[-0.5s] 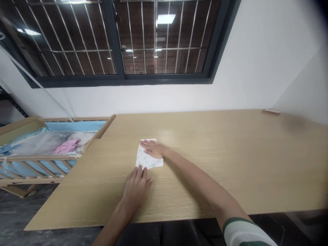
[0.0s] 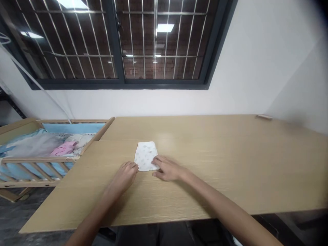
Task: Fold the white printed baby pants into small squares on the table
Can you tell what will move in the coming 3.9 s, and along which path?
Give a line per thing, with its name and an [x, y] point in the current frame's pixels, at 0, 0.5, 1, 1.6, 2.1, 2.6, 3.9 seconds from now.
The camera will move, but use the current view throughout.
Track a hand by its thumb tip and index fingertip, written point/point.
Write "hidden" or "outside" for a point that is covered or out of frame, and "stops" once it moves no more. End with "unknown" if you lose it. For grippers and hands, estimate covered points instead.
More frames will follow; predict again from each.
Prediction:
left hand: [136, 170]/[137, 172] [136, 148]/[137, 148] [150, 149]/[145, 139] [147, 154]/[140, 146] [146, 158]/[145, 149] unknown
right hand: [152, 174]/[151, 166] [154, 144]/[152, 148] [152, 145]/[153, 137] [153, 151]/[155, 143] [156, 157]/[152, 146] [151, 141]/[154, 137] [146, 146]/[143, 141]

